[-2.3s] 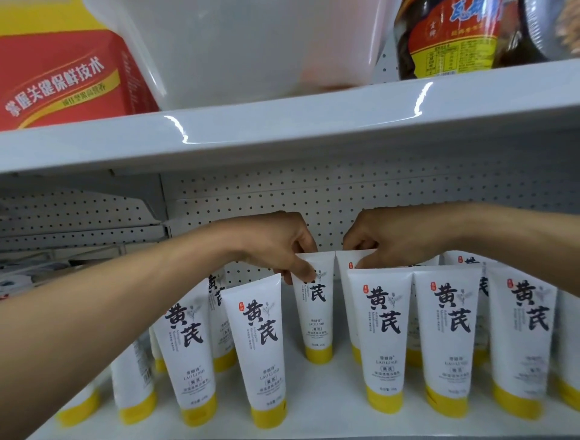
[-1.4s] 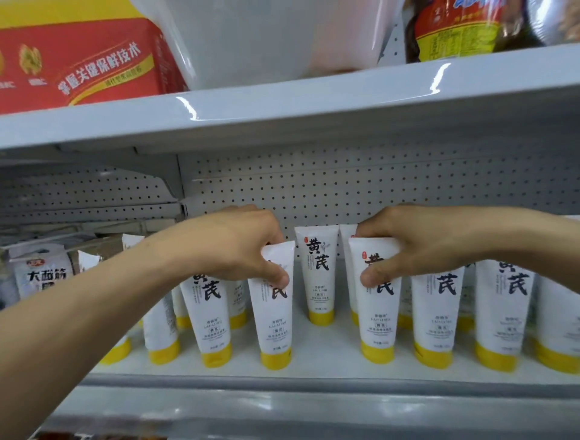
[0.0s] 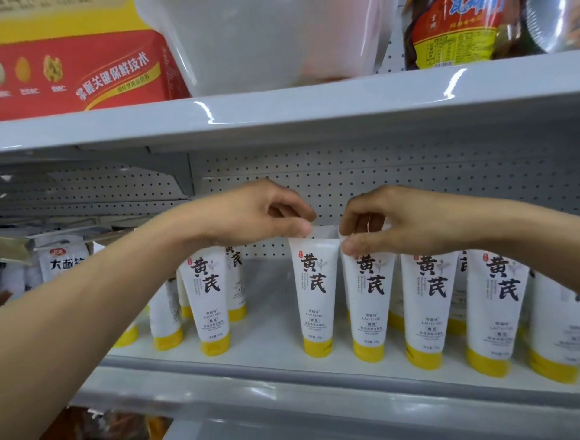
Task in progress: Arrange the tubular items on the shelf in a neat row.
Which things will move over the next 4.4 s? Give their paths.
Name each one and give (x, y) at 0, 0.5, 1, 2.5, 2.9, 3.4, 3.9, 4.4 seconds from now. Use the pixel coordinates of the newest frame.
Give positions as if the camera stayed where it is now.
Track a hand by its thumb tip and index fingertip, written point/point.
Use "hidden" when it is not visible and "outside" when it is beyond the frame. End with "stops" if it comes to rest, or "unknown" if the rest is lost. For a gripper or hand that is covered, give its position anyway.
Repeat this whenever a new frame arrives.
white tube with yellow cap: (235, 283) (228, 269) (245, 270) (271, 273) (270, 272) (221, 260) stops
white tube with yellow cap: (208, 298) (208, 298) (208, 298) (208, 298) (208, 298) (208, 298) (243, 293) (269, 294)
left hand: (314, 231)/(320, 221) (227, 218)/(220, 228) (246, 242)/(244, 239) (273, 247)/(277, 245) (273, 248)/(274, 246) (247, 235)/(242, 232) (249, 272)/(247, 266) (270, 270)/(271, 261)
right hand: (337, 248)/(340, 241) (280, 216)/(279, 213) (293, 243)/(298, 239) (301, 242)/(299, 242) (299, 242)/(299, 242) (266, 245)/(288, 254) (294, 275)/(309, 270) (293, 275)/(308, 268)

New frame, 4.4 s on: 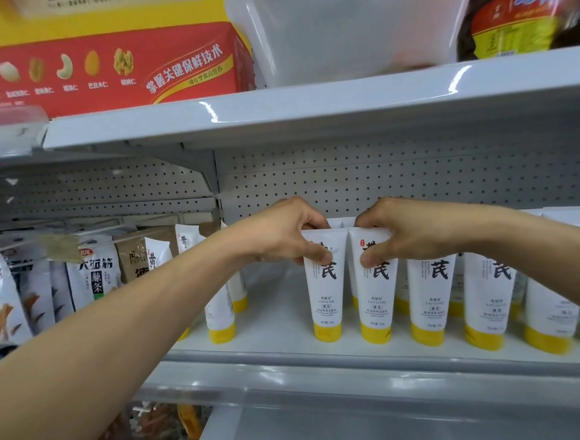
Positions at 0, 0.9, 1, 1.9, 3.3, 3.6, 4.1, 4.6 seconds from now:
white tube with yellow cap: (237, 286) (237, 286) (230, 265) (279, 263) (266, 227) stops
white tube with yellow cap: (218, 304) (218, 304) (218, 304) (218, 304) (248, 286) (277, 287) stops
left hand: (330, 260)/(329, 251) (211, 240)/(246, 232) (214, 243)/(243, 239) (284, 232)/(290, 230) (242, 268)/(246, 265) (276, 266)/(275, 263) (283, 266)/(280, 261) (197, 211)/(219, 206)
right hand: (356, 263)/(369, 256) (305, 223)/(299, 217) (298, 230)/(293, 221) (304, 236)/(304, 239) (303, 268)/(311, 262) (302, 267)/(314, 260) (303, 267)/(313, 260) (282, 203)/(284, 204)

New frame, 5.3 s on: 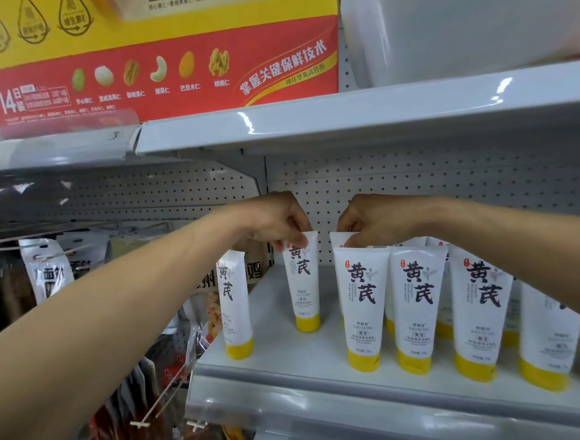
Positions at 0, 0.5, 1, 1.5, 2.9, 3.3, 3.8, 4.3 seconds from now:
white tube with yellow cap: (303, 281) (310, 280) (310, 281) (311, 241) stops
white tube with yellow cap: (235, 304) (235, 304) (235, 304) (235, 304) (305, 307) (307, 306) (303, 297) (301, 296)
left hand: (307, 243)/(312, 242) (315, 244)/(322, 241) (316, 246)/(322, 243) (297, 226)/(300, 219) (317, 284)/(313, 243) (329, 326)/(263, 260) (327, 356)/(300, 311) (318, 348)/(297, 316)
right hand: (339, 252)/(342, 253) (337, 251)/(342, 254) (339, 250)/(346, 254) (335, 220)/(330, 219) (337, 280)/(344, 262) (371, 318)/(370, 286) (351, 382)/(346, 335) (336, 388)/(339, 342)

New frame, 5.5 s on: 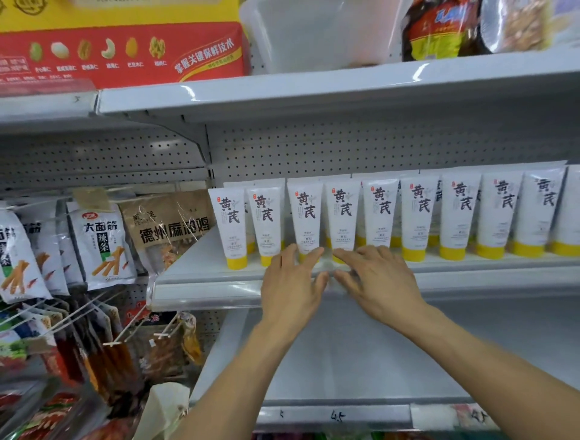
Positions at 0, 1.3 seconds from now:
right hand: (338, 267)/(335, 253) (350, 264)/(335, 238)

